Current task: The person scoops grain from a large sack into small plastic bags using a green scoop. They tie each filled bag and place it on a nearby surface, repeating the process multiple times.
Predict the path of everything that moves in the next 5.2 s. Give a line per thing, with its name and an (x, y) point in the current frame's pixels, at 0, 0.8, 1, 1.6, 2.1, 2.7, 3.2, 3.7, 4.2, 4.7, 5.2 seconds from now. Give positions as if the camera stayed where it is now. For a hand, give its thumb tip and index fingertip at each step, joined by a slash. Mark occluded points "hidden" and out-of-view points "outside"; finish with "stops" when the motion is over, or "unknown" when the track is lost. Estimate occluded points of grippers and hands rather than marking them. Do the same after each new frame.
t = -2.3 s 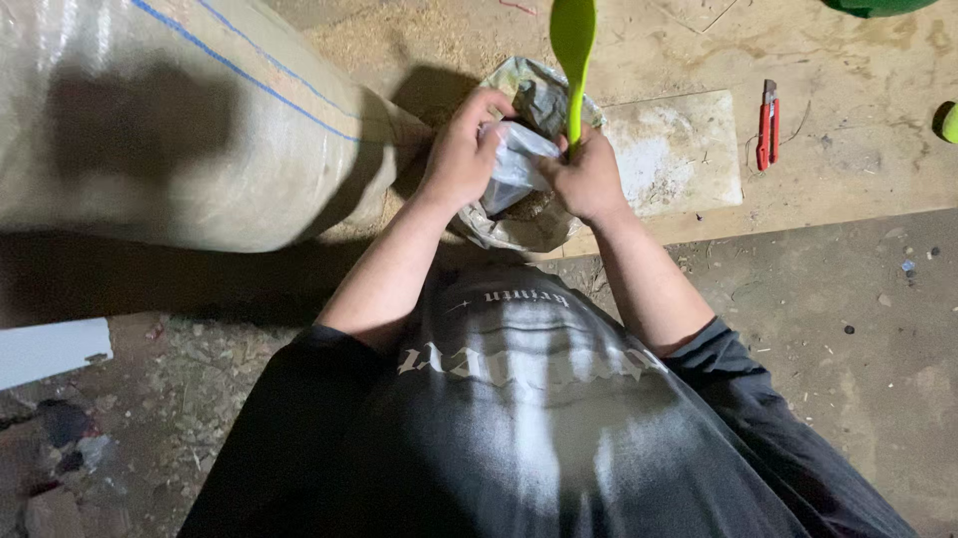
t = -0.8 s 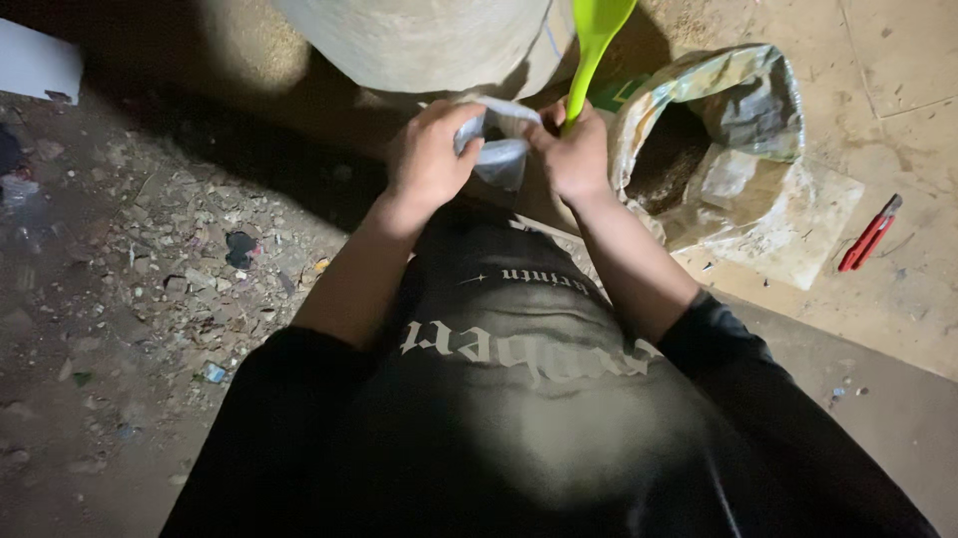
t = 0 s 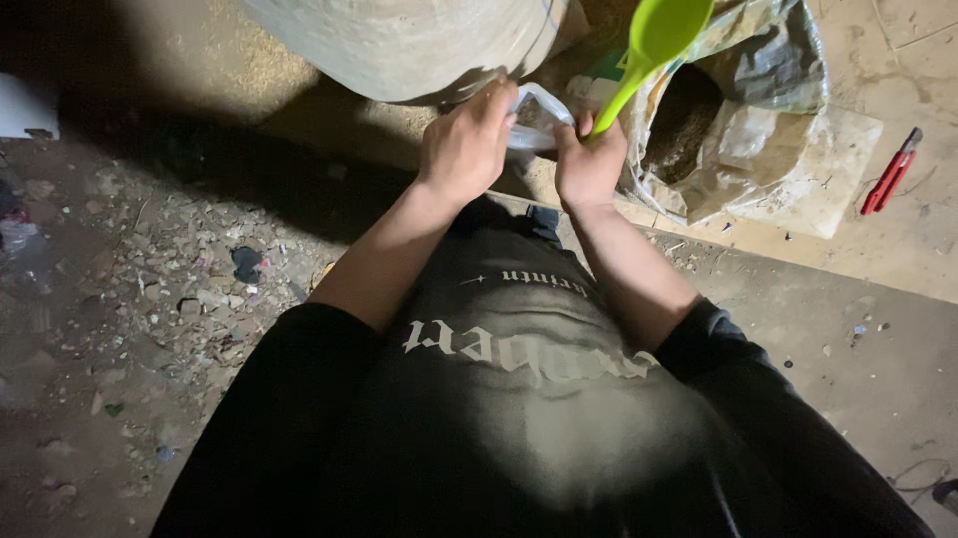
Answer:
large green scoop: (648, 54) (752, 80) (858, 101) (744, 131) (709, 131) (676, 122) (659, 134) (642, 145) (611, 139) (670, 120) (702, 120)
small clear plastic bag: (534, 120) (623, 195) stops
open white and green grain sack: (716, 112) (716, 112) (716, 112) (709, 103) (778, 130) (723, 114) (752, 117) (708, 123) (713, 124) (713, 105) (686, 99)
left hand: (509, 114)/(506, 87) (578, 178)/(556, 185) (639, 199)/(594, 165) (605, 132)/(590, 80) (667, 113)/(745, 33) (656, 79)/(670, 24) (642, 126)/(682, 65) (636, 125)/(675, 71) (639, 92)/(685, 44) (603, 32)/outside (572, 85)/(559, 70)
right hand: (562, 125)/(582, 129) (689, 141)/(659, 152) (779, 156)/(743, 165) (760, 184)/(766, 159) (728, 159)/(746, 117) (681, 142)/(680, 150) (676, 144)/(682, 124) (636, 169)/(633, 154) (625, 156)/(623, 146) (694, 155)/(690, 131) (741, 160)/(741, 141)

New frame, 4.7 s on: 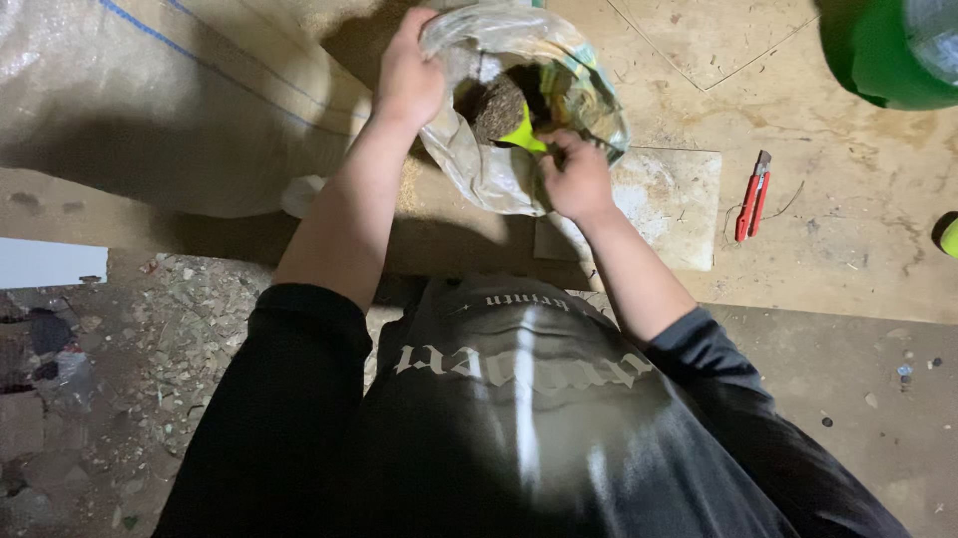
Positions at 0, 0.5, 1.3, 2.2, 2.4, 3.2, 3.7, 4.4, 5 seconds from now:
large green scoop: (515, 127) (539, 122) (495, 104) (386, 135) (387, 139) (384, 141) (379, 156) (393, 150) (438, 59)
small clear plastic bag: (302, 196) (302, 196) (302, 196) (265, 185) (274, 181) (289, 171) (275, 177) (276, 180) (261, 182)
open white and green grain sack: (521, 108) (521, 106) (515, 64) stops
left hand: (438, 55)/(439, 16) (441, 106)/(435, 95) (427, 201)/(419, 218) (341, 154)/(350, 163) (344, 153)/(354, 162) (348, 143)/(359, 150) (343, 146)/(347, 153) (338, 150)/(348, 155) (365, 152)/(358, 154)
right hand: (544, 156)/(536, 135) (582, 155)/(580, 138) (551, 140)/(538, 119) (433, 158)/(421, 136) (436, 167)/(422, 141) (435, 180)/(419, 161) (443, 185)/(418, 172) (451, 180)/(447, 149) (427, 142)/(434, 137)

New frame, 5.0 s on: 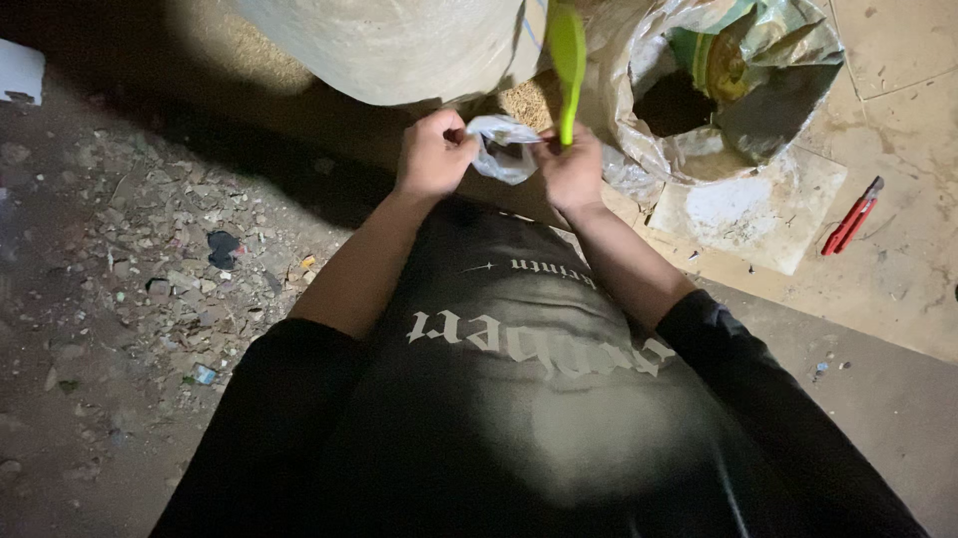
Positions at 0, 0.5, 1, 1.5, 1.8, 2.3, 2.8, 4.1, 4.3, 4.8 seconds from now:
large green scoop: (569, 67) (551, 100) (585, 63) (559, 72) (543, 81) (577, 67) (599, 83) (565, 30) (594, 41) (682, 95)
small clear plastic bag: (503, 148) (506, 146) (507, 145) (517, 147) (512, 149) (507, 150) (501, 154) (475, 122) (478, 122) (487, 168)
left hand: (475, 138)/(466, 139) (477, 135)/(462, 122) (473, 141)/(462, 111) (495, 138)/(479, 130) (488, 143)/(483, 130) (481, 133)/(482, 125) (478, 143)/(477, 121) (460, 118)/(436, 99) (450, 121)/(420, 105) (541, 189)/(538, 199)
right hand: (531, 143)/(540, 140) (551, 146)/(557, 140) (542, 151)/(556, 142) (540, 157)/(550, 138) (539, 158)/(552, 149) (533, 154)/(555, 157) (545, 134)/(550, 134) (505, 109)/(531, 104) (532, 120)/(552, 114) (673, 166)/(697, 145)

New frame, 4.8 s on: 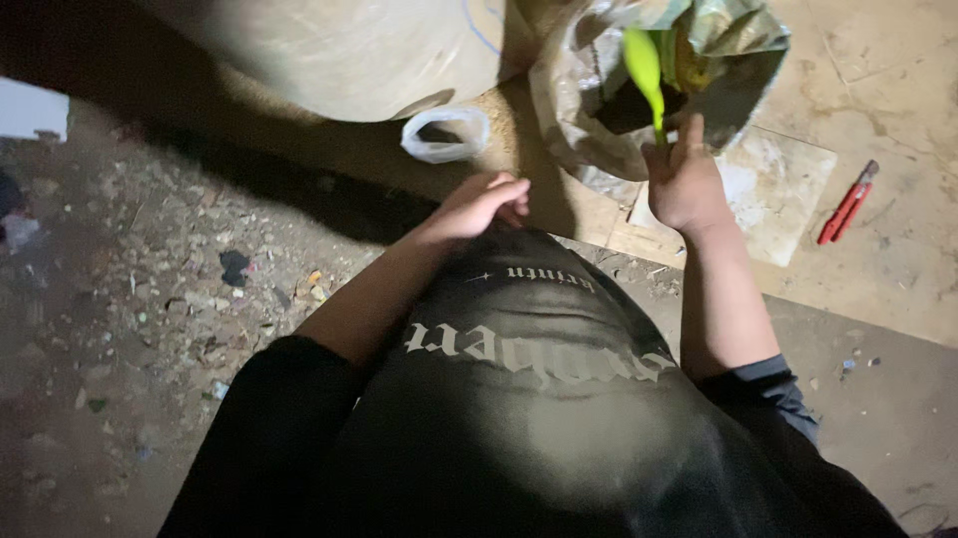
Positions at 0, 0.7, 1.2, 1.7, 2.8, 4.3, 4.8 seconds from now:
large green scoop: (647, 75) (635, 133) (638, 143) hidden (584, 175) (656, 132) (576, 120)
open white and green grain sack: (659, 84) (648, 131) (653, 153) (644, 156) (661, 152) (635, 110) (654, 73)
left hand: (519, 184)/(519, 195) (551, 170)/(541, 144) (551, 183)/(534, 129) (577, 190)/(572, 141) (614, 147)/(632, 104) (560, 135)/(533, 128) (438, 156)/(432, 161)
right hand: (647, 146)/(670, 122) (661, 178)/(663, 187) (645, 180)/(659, 157) (606, 179)/(609, 165) (593, 179)/(587, 179) (695, 164)/(689, 155) (623, 141)/(614, 127)

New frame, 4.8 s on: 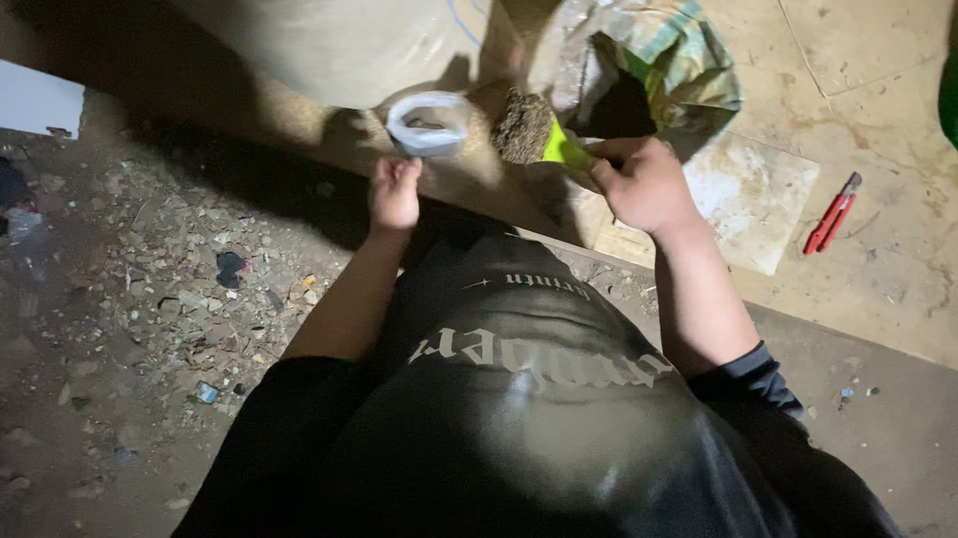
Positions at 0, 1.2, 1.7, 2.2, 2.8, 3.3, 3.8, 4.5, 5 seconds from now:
large green scoop: (548, 140) (480, 141) (447, 124) (447, 127) (514, 99) (668, 110) (602, 133) (647, 150) hidden
small clear plastic bag: (430, 124) (419, 124) (417, 115) (424, 108) (415, 104) (415, 103) (407, 190) stops
open white and green grain sack: (636, 87) (636, 87) (636, 87) (636, 87) (636, 87) (636, 87) (636, 87) (621, 147) (620, 158)
left hand: (417, 162)/(413, 166) (421, 123)/(411, 123) (419, 121)/(413, 124) (417, 115)/(417, 119) (414, 109)/(411, 117) (401, 110)/(391, 114) (533, 178)/(508, 160) (570, 160)/(576, 111) (619, 152)/(653, 110)
right hand: (593, 165)/(587, 150) (516, 139)/(521, 142) (466, 125)/(486, 137) (496, 158)/(498, 142) (545, 145)/(556, 135) (684, 153)/(697, 149) (635, 183)/(648, 182) (644, 178)/(652, 176) (589, 172)/(608, 138)

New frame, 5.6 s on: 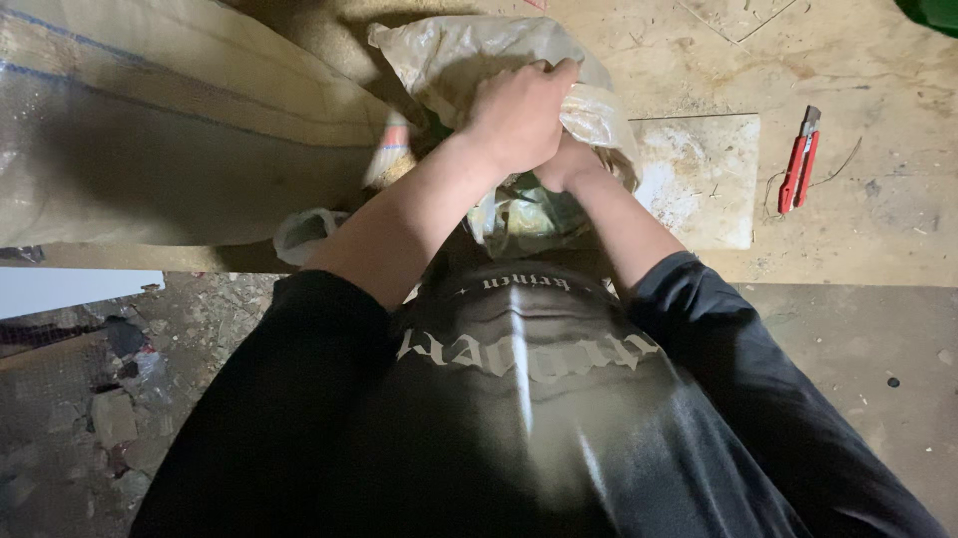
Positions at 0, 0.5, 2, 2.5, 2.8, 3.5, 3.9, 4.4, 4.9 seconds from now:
large green scoop: hidden (527, 144) (564, 98) (484, 135) (423, 178) (393, 184) (374, 178) (355, 168) (361, 168)
small clear plastic bag: (307, 236) (307, 236) (307, 236) (307, 236) (307, 236) (269, 209) (281, 198) (311, 186) (316, 179)
open white and green grain sack: (524, 127) (553, 124) (501, 78) stops
left hand: (541, 112)/(568, 60) (519, 92)/(519, 61) (454, 163)/(386, 121) (384, 231)/(374, 236) (309, 192)/(308, 194) (317, 190)/(314, 188) (323, 186)/(326, 185) (337, 179)/(348, 181) (331, 168)/(346, 170)
right hand: (537, 158)/(527, 141) (540, 155)/(545, 150) (609, 134)/(601, 119) (545, 155)/(531, 136) (475, 179)/(469, 164) (428, 172)/(432, 166) (392, 169)/(411, 166) (389, 184)/(407, 168) (429, 188)/(428, 178)

